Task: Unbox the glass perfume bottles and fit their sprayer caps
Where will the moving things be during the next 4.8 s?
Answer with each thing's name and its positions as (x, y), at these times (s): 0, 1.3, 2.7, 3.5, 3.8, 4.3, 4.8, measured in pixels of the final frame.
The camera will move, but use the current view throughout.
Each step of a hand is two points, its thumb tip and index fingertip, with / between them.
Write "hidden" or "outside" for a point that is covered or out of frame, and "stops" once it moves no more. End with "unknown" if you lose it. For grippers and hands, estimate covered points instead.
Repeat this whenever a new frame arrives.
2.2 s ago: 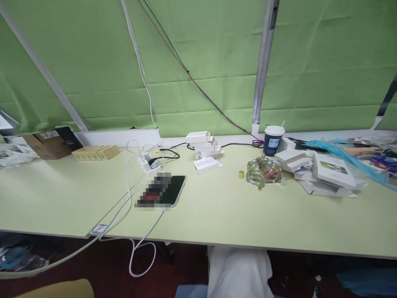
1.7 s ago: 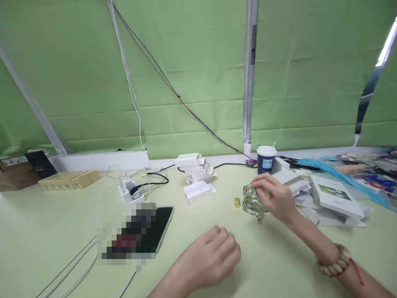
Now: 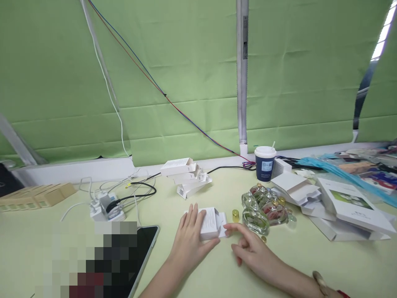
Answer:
white perfume carton with printed text: (207, 223) (223, 251) (216, 252) (212, 254) (212, 254) (207, 255) (201, 252)
left hand: (215, 238)/(207, 215) (238, 270)/(232, 231) (229, 276)/(226, 242) (230, 280)/(229, 244) (231, 281)/(229, 249) (229, 284)/(231, 259) (220, 274)/(220, 257)
right hand: (234, 247)/(225, 230) (235, 253)/(237, 263) (230, 254)/(230, 260) (232, 255)/(233, 255) (235, 263)/(232, 252) (235, 261)/(231, 256) (235, 261)/(236, 255)

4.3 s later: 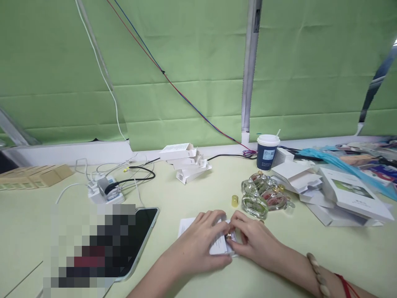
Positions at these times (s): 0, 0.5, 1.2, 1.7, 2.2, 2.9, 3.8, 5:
white perfume carton with printed text: (206, 235) (200, 233) (186, 227) (183, 225) stops
oval glass perfume bottle with gold sprayer: (227, 236) (222, 233) (226, 226) (236, 231) (237, 215) (258, 236) (278, 219) (277, 218)
left hand: (226, 261)/(228, 240) (218, 253)/(218, 237) (219, 246)/(208, 229) (237, 248)/(231, 240) (227, 238)/(232, 239) stops
right hand: (232, 241)/(229, 237) (232, 241)/(233, 236) (238, 223)/(239, 222) (238, 216)/(238, 215) (239, 213)/(234, 198) (242, 229)/(259, 234) (267, 182)/(273, 196) (264, 188)/(262, 184)

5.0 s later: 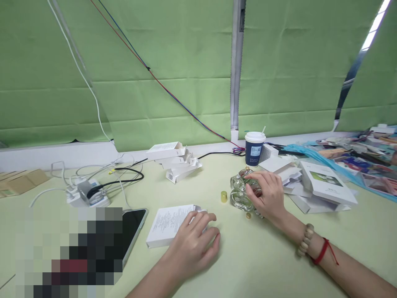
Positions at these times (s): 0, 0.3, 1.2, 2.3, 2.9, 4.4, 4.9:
white perfume carton with printed text: (171, 225) (172, 225) (179, 225) (193, 222) (200, 219) (193, 210) (193, 208)
oval glass perfume bottle with gold sprayer: (261, 210) (261, 210) (261, 208) (267, 203) stops
empty white carton with open flaps: (277, 166) (277, 166) (277, 166) (277, 166) (277, 166) hidden (265, 162)
left hand: (215, 233)/(217, 235) (218, 234)/(216, 214) (214, 235)/(205, 207) (226, 241)/(210, 209) (220, 232)/(212, 218) (197, 224)/(210, 204) (197, 220)/(208, 213)
right hand: (249, 183)/(248, 179) (253, 180)/(252, 176) (263, 191)/(250, 187) (225, 219)/(225, 218) (222, 224)/(227, 223) unknown

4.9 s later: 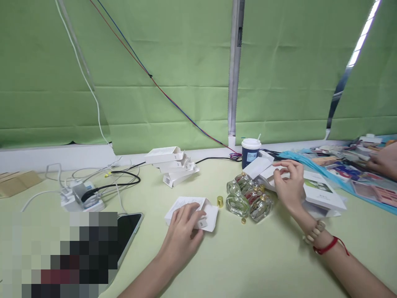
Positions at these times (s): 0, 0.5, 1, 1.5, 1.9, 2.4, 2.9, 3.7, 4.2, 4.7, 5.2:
white perfume carton with printed text: (189, 213) (177, 206) (174, 198) (173, 192) stops
white perfume carton with picture: (266, 156) (266, 156) (266, 156) (266, 156) (267, 152) (263, 156) (264, 157) (277, 147) (276, 122) (188, 205) (188, 209)
empty white carton with open flaps: (260, 168) (247, 172) stops
left hand: (193, 225)/(204, 218) (183, 214)/(193, 213) (185, 215)/(196, 202) (193, 223)/(202, 219) (191, 222)/(198, 220) (192, 222)/(199, 223) (192, 224)/(200, 225) (197, 227)/(207, 227) (200, 226)/(209, 222) (196, 214)/(177, 195) (185, 206)/(178, 190)
right hand: (278, 171)/(274, 165) (270, 177)/(267, 177) (267, 178)/(262, 181) (263, 167)/(258, 164) (261, 152)/(268, 143) (258, 160)/(257, 159) (264, 159)/(262, 160) (280, 145)/(278, 143) (282, 120)/(283, 112) (191, 197)/(181, 198) (193, 199)/(190, 190)

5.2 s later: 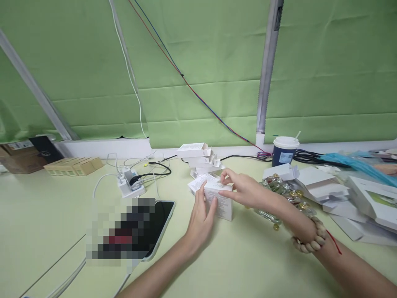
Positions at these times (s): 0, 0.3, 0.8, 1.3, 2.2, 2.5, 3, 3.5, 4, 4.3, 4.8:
white perfume carton with picture: (219, 201) (219, 203) (221, 203) (221, 201) (222, 200) (223, 201) (223, 200) (223, 201) (223, 201) (226, 205) (231, 215)
oval glass perfume bottle with yellow cap: hidden hidden hidden hidden hidden hidden hidden hidden (222, 190) (225, 198) hidden
left hand: (215, 198)/(207, 182) (215, 198)/(206, 181) (215, 199)/(216, 190) (214, 200)/(217, 191) (215, 201)/(206, 183) (216, 203)/(214, 192) (216, 203)/(212, 186) (211, 202)/(206, 187) (213, 200)/(206, 187) (220, 208)/(209, 187) unknown
right hand: (223, 193)/(220, 184) (223, 185)/(217, 172) (222, 186)/(219, 176) (226, 192)/(230, 192) (229, 190)/(230, 188) (228, 188)/(232, 188) (228, 185)/(220, 189) (226, 186)/(223, 189) (233, 179)/(225, 186) (236, 190)/(236, 194) (234, 208)/(236, 203)

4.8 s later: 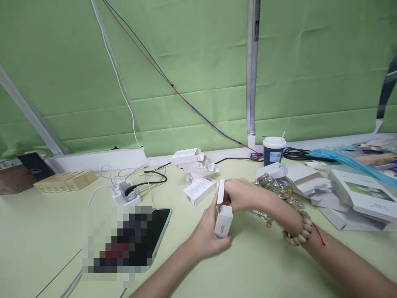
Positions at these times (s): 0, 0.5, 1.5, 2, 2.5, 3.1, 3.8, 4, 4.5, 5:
white perfume carton with picture: (223, 217) (222, 207) (217, 202) (214, 203) (209, 193) (217, 185) stops
oval glass perfume bottle with yellow cap: hidden hidden (230, 184) (231, 176) (232, 195) (227, 211) (227, 212) (225, 212) (222, 214) (223, 216)
right hand: (227, 210)/(228, 205) (229, 195)/(224, 198) (228, 174)/(230, 180) (236, 157)/(234, 166) (223, 178)/(227, 185) (222, 197)/(233, 196) (225, 207)/(227, 200) (226, 206)/(222, 200) (225, 203)/(216, 201) (226, 214)/(218, 207)

